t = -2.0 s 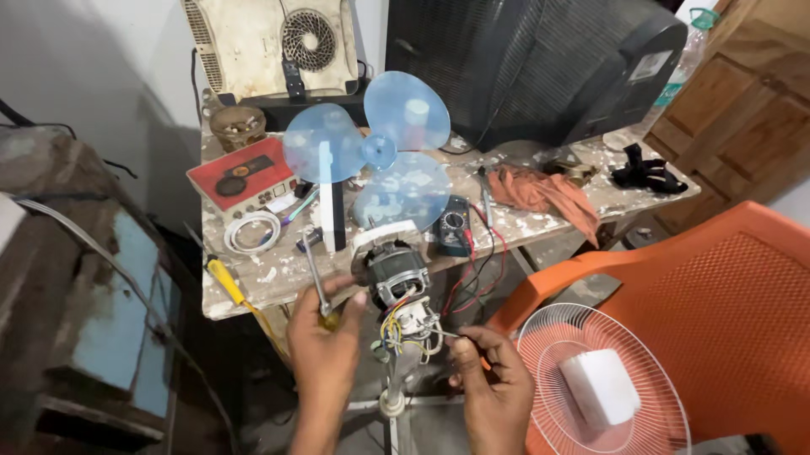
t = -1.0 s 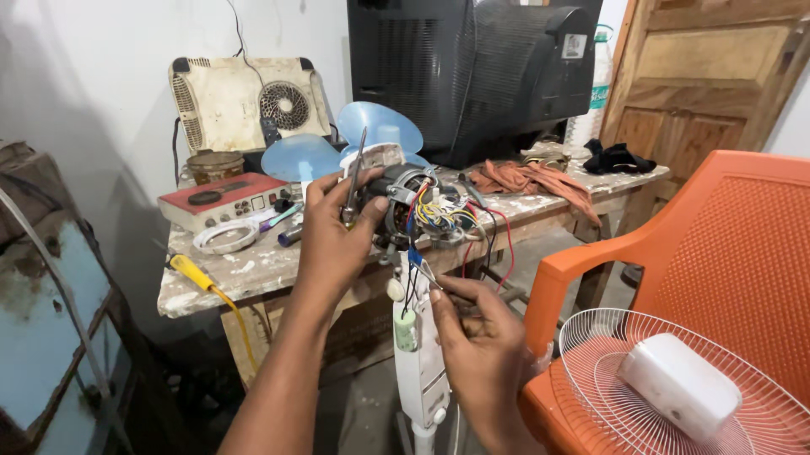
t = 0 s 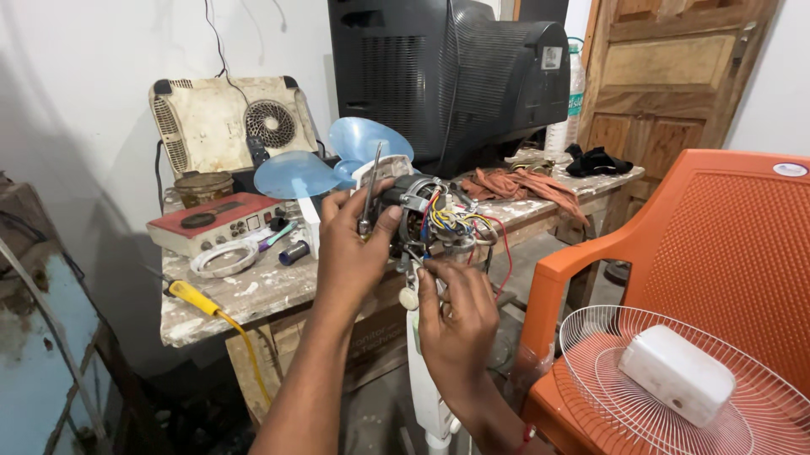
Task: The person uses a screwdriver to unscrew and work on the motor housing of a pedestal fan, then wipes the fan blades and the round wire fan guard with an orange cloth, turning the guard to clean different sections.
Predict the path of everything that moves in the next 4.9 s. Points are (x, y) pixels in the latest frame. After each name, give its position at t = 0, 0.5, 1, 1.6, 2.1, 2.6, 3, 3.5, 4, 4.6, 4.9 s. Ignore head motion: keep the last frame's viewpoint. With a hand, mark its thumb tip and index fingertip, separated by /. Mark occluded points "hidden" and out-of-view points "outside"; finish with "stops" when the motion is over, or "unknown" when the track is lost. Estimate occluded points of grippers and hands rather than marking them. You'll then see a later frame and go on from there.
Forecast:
yellow-handled screwdriver: (370, 202) (373, 200) (379, 201) (368, 223) (389, 342) (444, 355) (509, 357) (512, 361) (511, 357) (520, 344) (528, 346)
white pedestal fan with exposed motor: (415, 212) (426, 208) (435, 209) (435, 216) (429, 230) (429, 230) (430, 230) (430, 229) (430, 227) (436, 221) (437, 222)
long metal screw: (415, 260) (424, 256) (437, 252) (439, 259) hidden hidden hidden hidden hidden hidden hidden
left hand: (399, 211)/(386, 180) (406, 207)/(395, 177) (413, 209)/(402, 179) (406, 224)/(380, 190) (374, 283)/(397, 280) (359, 294)/(382, 290) (412, 286)/(399, 255) (417, 286)/(413, 266) (423, 282)/(419, 273) (437, 276)/(431, 263) (441, 277)/(432, 266)
right hand: (426, 274)/(432, 264) (436, 273)/(442, 263) (447, 262)/(457, 266) (448, 268)/(468, 269) (444, 358)/(447, 346) (478, 402)/(486, 371) (537, 407)/(543, 364) (538, 416)/(547, 369) (535, 421)/(537, 368) (546, 407)/(551, 353) (557, 411)/(565, 359)

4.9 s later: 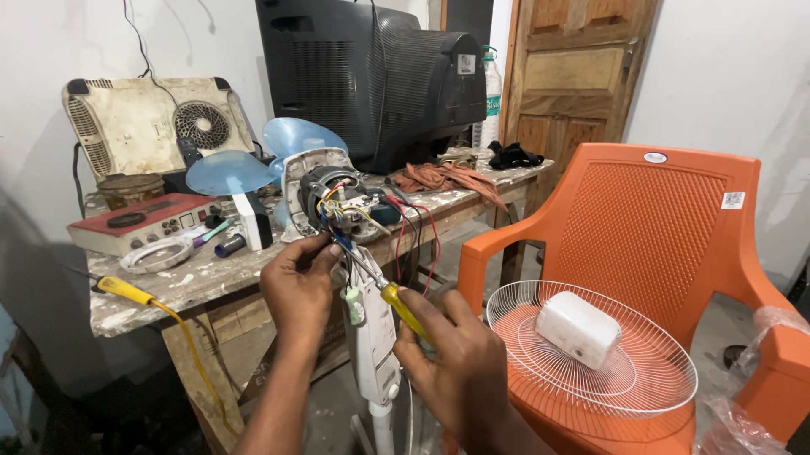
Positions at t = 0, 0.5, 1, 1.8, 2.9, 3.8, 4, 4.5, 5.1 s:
yellow-handled screwdriver: (382, 286) (381, 289) (377, 269) (412, 253) (411, 250) (416, 229) stops
white pedestal fan with exposed motor: (329, 202) (330, 205) (326, 201) (342, 200) (343, 195) (351, 189) (345, 191) stops
left hand: (335, 248)/(329, 240) (336, 252)/(329, 244) (305, 233)/(274, 219) (328, 233)/(317, 224) (331, 224)/(326, 228) (338, 218)/(335, 222) (337, 215)/(331, 220) (336, 223)/(323, 222) (339, 222)/(326, 222)
right hand: (404, 332)/(407, 292) (398, 331)/(397, 291) (392, 298)/(402, 273) (426, 269)/(432, 253) (429, 273)/(437, 240) (433, 248)/(438, 226) (426, 245)/(438, 237) (430, 247)/(434, 219) (429, 248)/(438, 236)

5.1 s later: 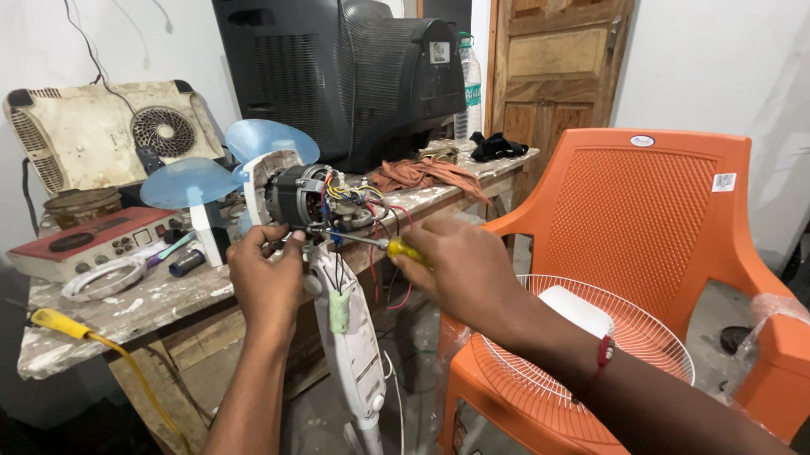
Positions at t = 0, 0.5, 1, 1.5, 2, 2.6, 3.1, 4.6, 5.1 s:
right hand: (399, 261)/(409, 246) (404, 248)/(407, 224) (409, 250)/(411, 224) (426, 253)/(419, 219) (414, 269)/(418, 232) (405, 282)/(408, 240) (413, 248)/(400, 225) (394, 261)/(412, 233) (406, 259)/(401, 229)

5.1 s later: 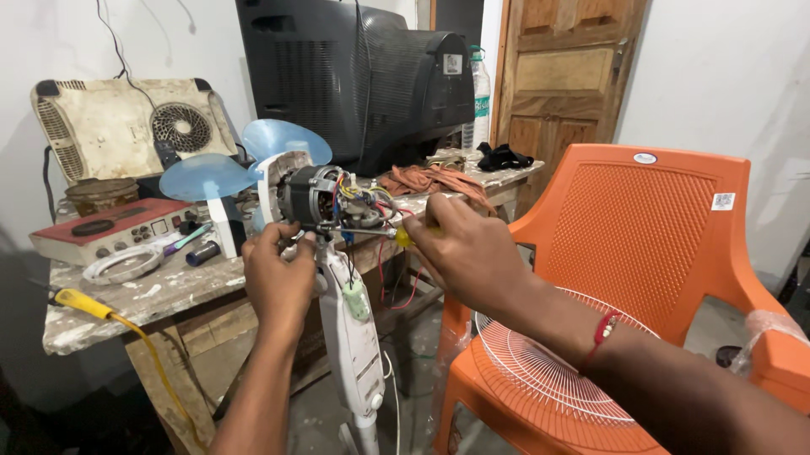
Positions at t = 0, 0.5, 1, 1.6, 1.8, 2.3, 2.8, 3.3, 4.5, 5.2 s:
yellow-handled screwdriver: (390, 234) (393, 245) (395, 242) (396, 238) (396, 233) (400, 245) (394, 248) (376, 238) (390, 243) (409, 223)
left hand: (312, 229)/(295, 225) (317, 230)/(293, 228) (326, 236)/(300, 229) (318, 237)/(298, 230) (318, 235)/(299, 227) (317, 238)/(300, 231) (315, 244)/(295, 234) (303, 234)/(287, 231) (306, 238)/(294, 255) (307, 227)/(278, 228)
right hand: (416, 255)/(413, 227) (418, 268)/(419, 236) (410, 252)/(426, 239) (412, 252)/(422, 228) (417, 251)/(420, 229) (419, 268)/(419, 233) (407, 263)/(406, 254) (398, 252)/(399, 229) (408, 264)/(404, 233) (437, 242)/(431, 214)

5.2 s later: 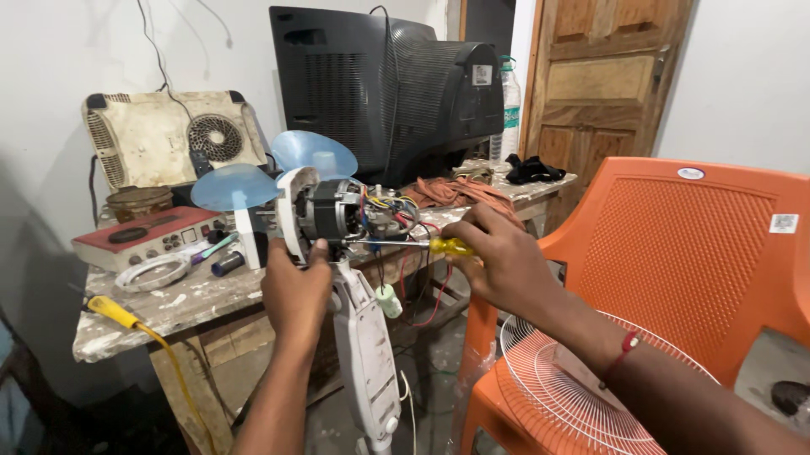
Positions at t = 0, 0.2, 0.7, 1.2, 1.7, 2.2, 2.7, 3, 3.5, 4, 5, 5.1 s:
yellow-handled screwdriver: (424, 244) (415, 249) (403, 252) (399, 243) (403, 257) (400, 264) (393, 241) (398, 254) stops
white pedestal fan with exposed motor: (333, 214) (330, 212) (323, 215) stops
right hand: (453, 264)/(447, 235) (437, 256)/(434, 241) (415, 269)/(427, 249) (424, 251)/(422, 228) (429, 281)/(425, 246) (415, 271)/(424, 277) (406, 239)/(417, 229) (418, 276)/(425, 245) (423, 242)/(432, 238) (413, 262)/(424, 252) (423, 246)/(426, 237) (423, 245)/(426, 241)

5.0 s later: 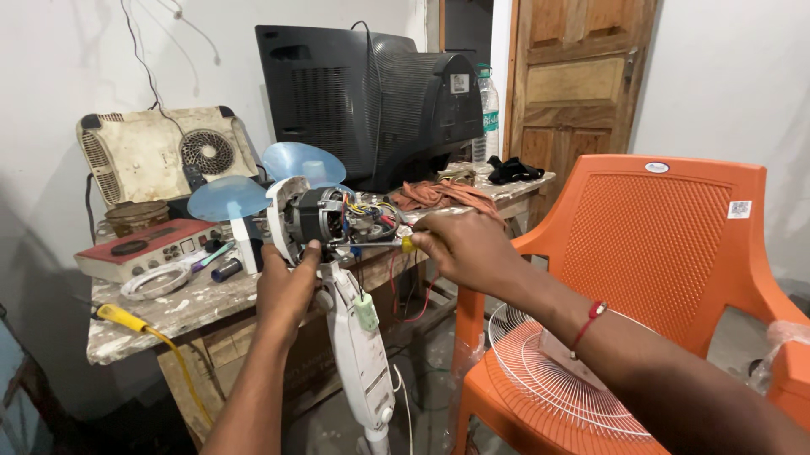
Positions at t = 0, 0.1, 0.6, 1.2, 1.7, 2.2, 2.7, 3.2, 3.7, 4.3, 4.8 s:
right hand: (417, 240)/(419, 233) (416, 239)/(420, 237) (415, 245)/(423, 244) (414, 238)/(420, 226) (420, 256)/(420, 234) (420, 265)/(419, 239) (409, 263)/(418, 232) (406, 252)/(423, 260) (405, 249)/(412, 223) (422, 250)/(416, 232) (421, 264)/(417, 238)

